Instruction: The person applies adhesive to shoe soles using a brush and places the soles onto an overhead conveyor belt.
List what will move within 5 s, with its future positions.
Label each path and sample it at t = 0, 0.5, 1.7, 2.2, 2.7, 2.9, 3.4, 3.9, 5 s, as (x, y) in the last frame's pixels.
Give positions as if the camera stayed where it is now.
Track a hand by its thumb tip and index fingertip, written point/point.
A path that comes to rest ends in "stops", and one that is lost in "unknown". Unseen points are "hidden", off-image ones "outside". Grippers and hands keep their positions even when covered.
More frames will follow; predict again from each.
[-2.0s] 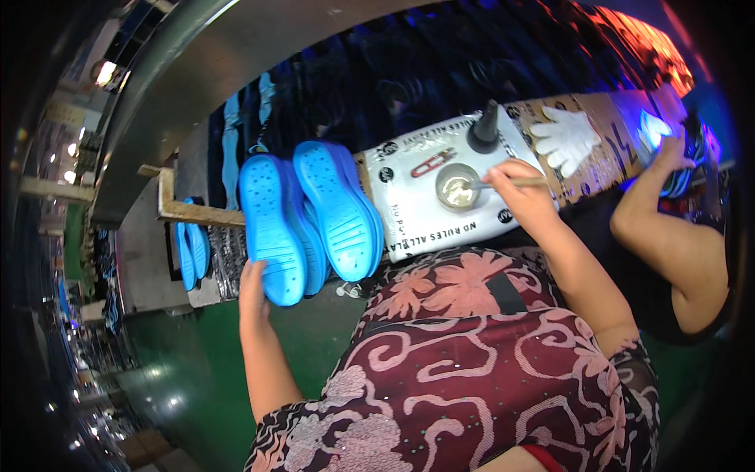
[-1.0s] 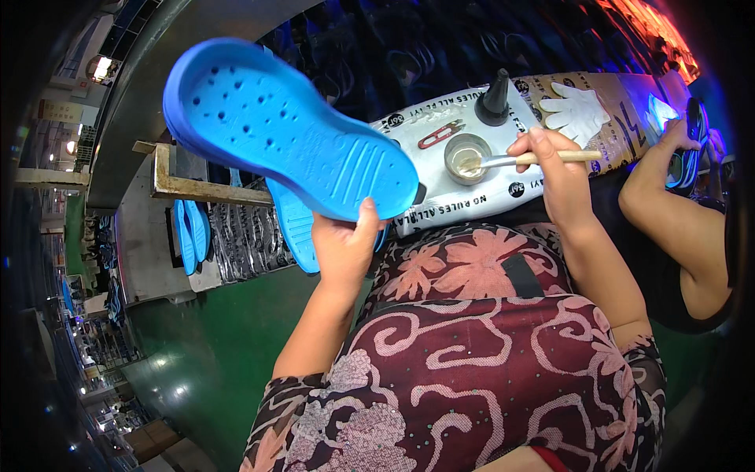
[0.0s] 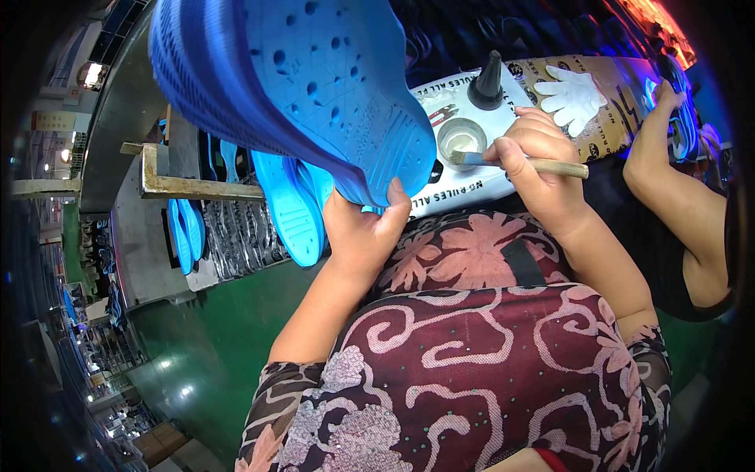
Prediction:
wooden-handled glue brush: (519, 164) (502, 183) (528, 165) (589, 177) (606, 180) (592, 174) (548, 151) (494, 143) (509, 179)
blue shoe sole: (309, 94) (310, 104) (362, 93) (593, 32) hidden hidden hidden hidden hidden
blue shoe sole: (321, 189) (321, 189) (321, 189) (321, 189) (321, 189) (321, 189) (338, 169) (337, 172) (325, 82)
left hand: (395, 186)/(377, 163) (407, 182)/(398, 173) (408, 177)/(386, 152) (537, 193)/(499, 97) unknown
right hand: (496, 147)/(502, 161) (480, 169)/(481, 179) (507, 148)/(508, 163) (580, 158)/(573, 171) (608, 160)/(594, 172) (592, 156)/(579, 169) (544, 129)/(530, 145) (476, 137)/(482, 143) (487, 164)/(489, 175)

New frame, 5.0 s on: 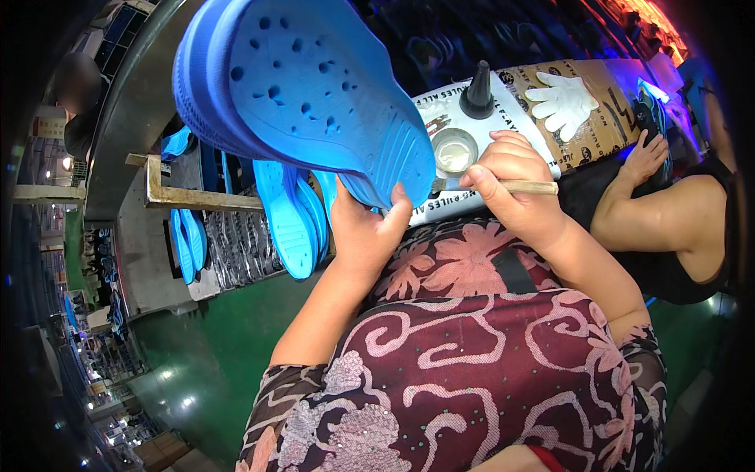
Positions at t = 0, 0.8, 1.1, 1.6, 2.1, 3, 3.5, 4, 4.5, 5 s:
wooden-handled glue brush: (495, 185) (492, 192) (492, 192) (552, 188) (565, 173) (589, 178) (526, 164) (480, 148) (489, 147) (520, 157)
blue shoe sole: (316, 100) (322, 117) (307, 136) (355, 155) (287, 46) hidden hidden hidden hidden hidden
blue shoe sole: (287, 218) (287, 218) (287, 218) (287, 218) (287, 218) (287, 218) (282, 211) (292, 204) (294, 188) (307, 107)
left hand: (399, 187)/(368, 153) (404, 186)/(383, 164) (406, 185)/(388, 159) (409, 183)/(392, 161) (385, 167)/(356, 119) (578, 23)/(557, 12) (279, 245)/(269, 241) (286, 240)/(291, 227) (304, 237)/(312, 216) (374, 189)/(346, 169)
right hand: (473, 172)/(476, 183) (470, 186)/(475, 188) (471, 180)/(477, 188) (482, 170)/(485, 183) (560, 147)/(544, 173) (590, 157)/(574, 168) (520, 143)/(507, 162) (463, 139)/(470, 149) (477, 132)/(480, 144) (510, 129)/(496, 153)

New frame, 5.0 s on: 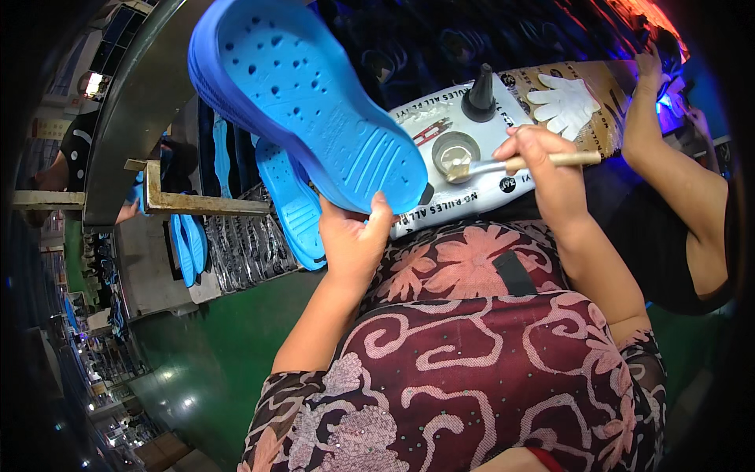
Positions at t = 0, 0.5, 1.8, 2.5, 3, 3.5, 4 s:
wooden-handled glue brush: (524, 163) (514, 187) (503, 191) (560, 179) (595, 185) (584, 182) (529, 169)
blue shoe sole: (309, 112) (332, 108) (329, 111) (286, 59) hidden hidden hidden
left hand: (376, 194)/(348, 174) (401, 199)/(374, 174) (411, 195)/(394, 173) (388, 176)/(355, 141) unknown
right hand: (515, 135)/(500, 158) (489, 172)/(494, 186) (480, 175)/(485, 187) (545, 157)/(537, 172) (588, 165)/(581, 178) (580, 165)/(571, 177) (524, 157)/(513, 171)

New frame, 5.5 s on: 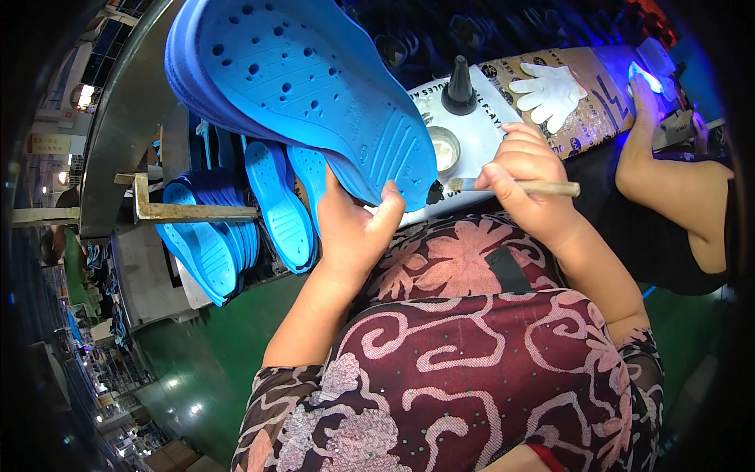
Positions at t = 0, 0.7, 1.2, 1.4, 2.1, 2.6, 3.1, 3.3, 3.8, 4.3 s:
wooden-handled glue brush: (510, 186) (506, 198) (506, 189) (518, 185) (563, 173) (592, 175) (555, 177) (536, 168) (469, 143) (470, 144)
blue shoe sole: (309, 106) (285, 115) (284, 113) (288, 117) (349, 39) hidden hidden hidden hidden hidden
blue shoe sole: (281, 206) (281, 206) (281, 206) (281, 206) (281, 206) (281, 206) (281, 206) (280, 205) (279, 204) (274, 191)
left hand: (390, 184)/(356, 145) (392, 188)/(361, 155) (392, 183)/(356, 145) (391, 182)/(356, 144) (374, 186)/(339, 112) unknown
right hand: (483, 175)/(488, 186) (476, 189)/(484, 193) (484, 174)/(486, 192) (490, 167)/(490, 185) (544, 156)/(540, 169) (582, 157)/(575, 168) (548, 159)/(538, 173) (527, 151)/(516, 165) (451, 137)/(459, 145) (457, 128)/(464, 141)

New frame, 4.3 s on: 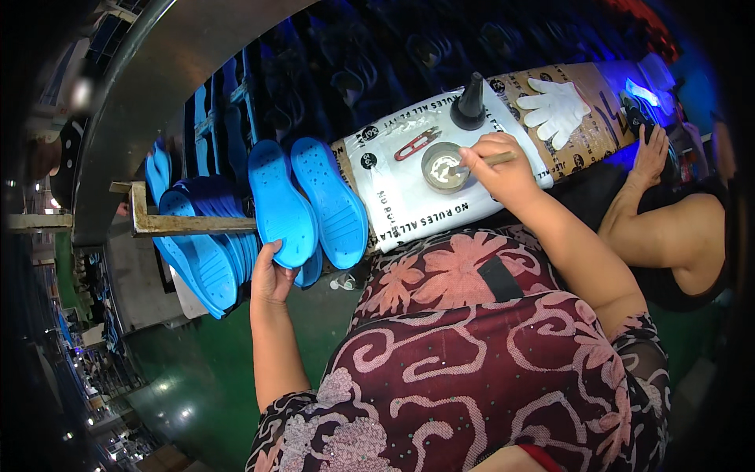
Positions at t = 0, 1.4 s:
wooden-handled glue brush: (481, 163) (502, 201)
blue shoe sole: (281, 206) (331, 129)
left hand: (275, 239)/(284, 236) (395, 207)/(370, 175)
right hand: (470, 147)/(475, 160) (479, 183)/(484, 195)

